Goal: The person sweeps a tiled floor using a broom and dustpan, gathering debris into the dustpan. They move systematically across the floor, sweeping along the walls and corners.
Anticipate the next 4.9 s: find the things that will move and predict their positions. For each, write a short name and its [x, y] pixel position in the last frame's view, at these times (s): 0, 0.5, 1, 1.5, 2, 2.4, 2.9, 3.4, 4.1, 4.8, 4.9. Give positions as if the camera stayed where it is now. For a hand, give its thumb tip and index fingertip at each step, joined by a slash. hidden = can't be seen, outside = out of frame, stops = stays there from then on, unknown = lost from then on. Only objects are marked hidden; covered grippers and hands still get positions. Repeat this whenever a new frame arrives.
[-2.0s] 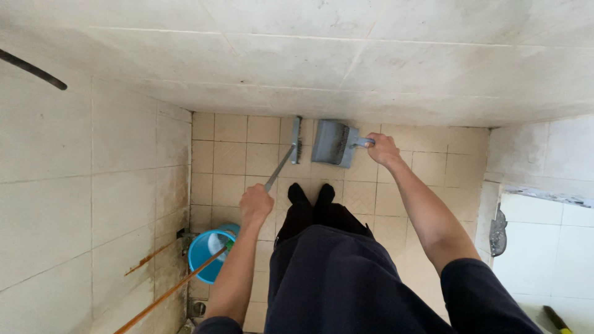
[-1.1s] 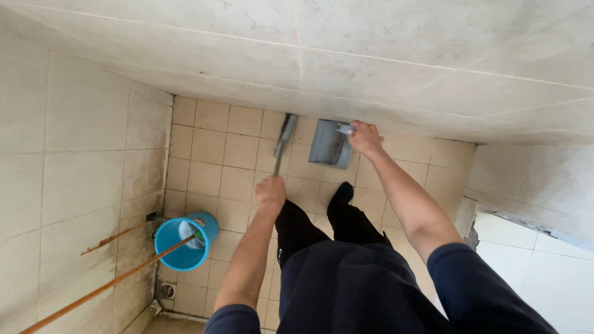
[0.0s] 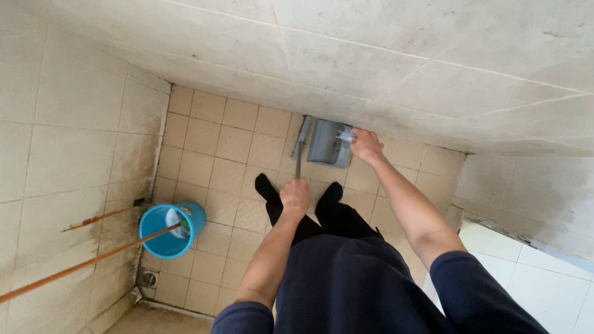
gray broom: [301, 143] [305, 148] [304, 143] [332, 152] [309, 144] [334, 152] [330, 161] [335, 166] [351, 159] [395, 171] [383, 166]
gray long-handled dustpan: [332, 143] [344, 148] [354, 148] [356, 150] [358, 147] [357, 149] [355, 162] [371, 166] [411, 165] stops
left hand: [302, 188]/[302, 189] [271, 189]/[269, 187] [305, 186]/[304, 186] [297, 190]/[294, 188] [318, 193]/[317, 195] [321, 194]/[321, 193] [308, 196]/[304, 200] [286, 210]/[282, 211] [336, 200]/[335, 202] [350, 210]/[348, 213] [345, 205]/[343, 211]
right hand: [351, 139]/[350, 135] [375, 143]/[368, 141] [373, 143]/[371, 140] [380, 148]/[376, 141] [377, 147]/[375, 142] [376, 151]/[375, 145] [370, 177]/[366, 170] [405, 175]/[399, 169] [434, 163]/[429, 156] stops

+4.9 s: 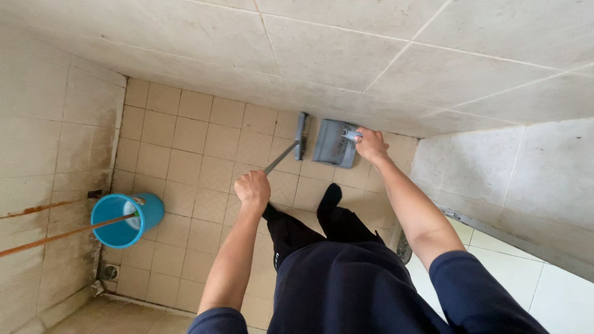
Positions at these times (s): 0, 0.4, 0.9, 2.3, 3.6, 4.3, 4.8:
gray broom: [298, 142] [305, 140] [297, 139] [308, 153] [374, 155] [375, 155] [338, 149]
gray long-handled dustpan: [338, 143] [340, 141] [342, 141] [351, 149] [390, 151] stops
left hand: [260, 181]/[259, 186] [300, 186]/[299, 185] [269, 182]/[268, 188] [262, 193]/[261, 194] [327, 195]/[326, 199] [352, 197]/[350, 199] [333, 194]/[330, 195]
right hand: [358, 138]/[355, 133] [360, 138]/[358, 134] [364, 137]/[361, 131] [386, 154]/[380, 148] [413, 147]/[407, 142] [412, 153]/[407, 147] [417, 157]/[411, 154]

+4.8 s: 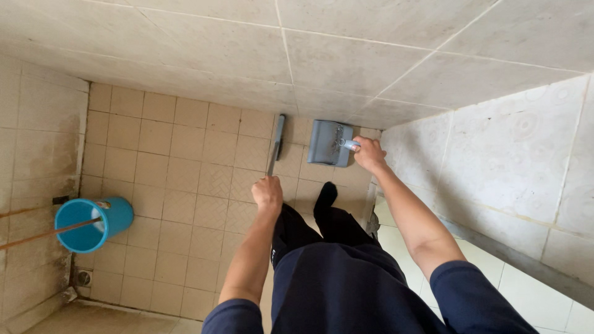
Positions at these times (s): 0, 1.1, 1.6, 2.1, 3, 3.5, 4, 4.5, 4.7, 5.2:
gray broom: [277, 143] [312, 144] [340, 149] [338, 147] [329, 145] [339, 145] [336, 150] [325, 152] [331, 155] [355, 165]
gray long-handled dustpan: [333, 144] [373, 148] [373, 145] [373, 145] [371, 145] [372, 144] [371, 148] [357, 164] [353, 179] [362, 203]
left hand: [274, 188]/[271, 190] [267, 180]/[265, 183] [320, 195]/[316, 195] [289, 186]/[286, 188] [285, 190]/[282, 193] [324, 194]/[322, 195] [289, 188]/[284, 189] [257, 176]/[250, 172] [258, 167]/[252, 162] [292, 151]/[289, 148]
right hand: [357, 148]/[352, 145] [389, 153]/[385, 147] [385, 147]/[382, 143] [388, 149]/[384, 146] [388, 147]/[385, 144] [384, 145]/[382, 141] [385, 156]/[382, 153] [374, 190]/[373, 184] [365, 212]/[368, 207] [366, 232]/[369, 229]

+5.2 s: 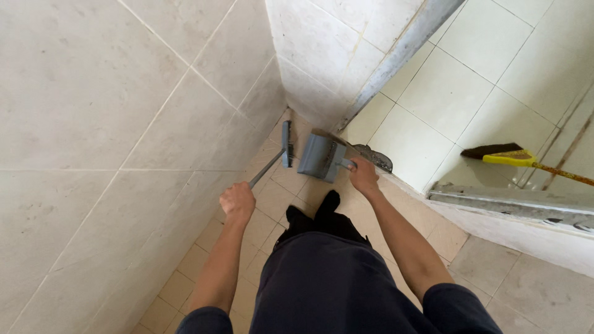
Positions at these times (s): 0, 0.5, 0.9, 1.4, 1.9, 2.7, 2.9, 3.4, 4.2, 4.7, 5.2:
gray broom: [284, 149] [279, 130] [274, 116] [277, 119] [291, 128] [300, 133] [275, 115] [304, 136] [303, 138] [276, 118] [307, 142]
gray long-handled dustpan: [324, 157] [324, 146] [319, 140] [318, 137] [318, 139] [321, 139] [321, 140] [322, 142] stops
left hand: [247, 196]/[244, 197] [253, 161]/[254, 164] [248, 145]/[247, 149] [268, 160]/[268, 160] [251, 154]/[250, 157] [258, 158]/[257, 161] [254, 151]/[254, 154] [275, 169]/[275, 171] [280, 173]/[279, 176] [263, 157]/[263, 160] [264, 171]/[264, 174]
right hand: [350, 165]/[350, 161] [343, 154]/[346, 149] [333, 146]/[336, 143] [340, 151]/[341, 148] [340, 152]/[339, 149] [341, 152]/[341, 149] [340, 152]/[340, 149] [341, 153]/[341, 151] [340, 157]/[341, 155] [340, 160]/[341, 157] [342, 162]/[343, 159]

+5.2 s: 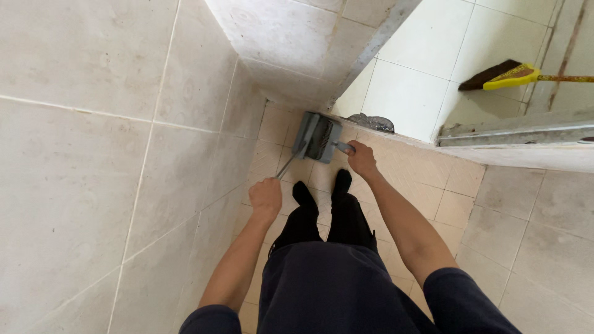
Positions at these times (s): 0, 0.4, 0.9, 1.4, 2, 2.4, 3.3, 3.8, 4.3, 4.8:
gray broom: [305, 142] [297, 140] [310, 138] [336, 141] [370, 154] [359, 154] [353, 150] [404, 164] [364, 154] [409, 165]
gray long-handled dustpan: [321, 138] [338, 148] [383, 155] [392, 153] [398, 157] [399, 160] [418, 162] stops
left hand: [272, 189]/[272, 191] [257, 185]/[256, 187] [277, 174]/[277, 178] [319, 186]/[318, 190] [331, 198]/[329, 203] [359, 198]/[358, 202] [336, 194]/[335, 198] [380, 209]/[378, 212] [357, 196]/[356, 200] [378, 204]/[375, 206]
right hand: [347, 149]/[347, 145] [372, 166]/[371, 162] [408, 168]/[405, 164] [417, 149]/[414, 148] [422, 156]/[420, 150] [424, 160]/[423, 154] [445, 166]/[441, 163] [439, 160]/[438, 154] stops

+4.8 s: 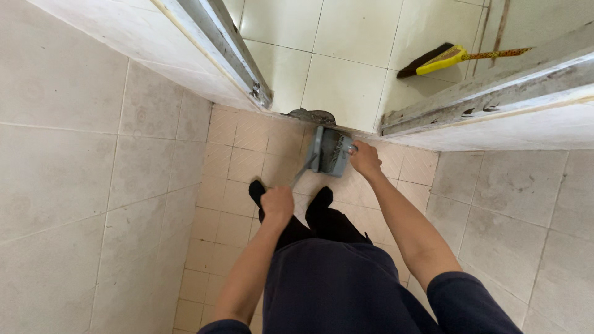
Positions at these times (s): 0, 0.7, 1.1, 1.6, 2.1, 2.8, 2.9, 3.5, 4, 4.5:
gray broom: [315, 154] [278, 150] [316, 160] [305, 166] [307, 178] [335, 179] [327, 175] [319, 150] [365, 165] [330, 158]
gray long-handled dustpan: [332, 152] [329, 155] [332, 156] [335, 162] [364, 173] [385, 165] stops
left hand: [285, 195]/[284, 197] [285, 190]/[284, 193] [289, 201]/[289, 203] [261, 209]/[258, 208] [262, 222]/[258, 219] [295, 231]/[290, 230] [287, 220]/[284, 221] [320, 190]/[318, 194] [319, 204]/[318, 207] [328, 199]/[328, 202]
right hand: [351, 150]/[351, 144] [353, 157]/[353, 151] [350, 157]/[350, 150] [360, 171]/[359, 166] [386, 178]/[384, 173] [399, 157]/[400, 150] [399, 157]/[398, 150] [404, 156]/[402, 153] [402, 159]/[400, 154] [400, 161]/[398, 158]

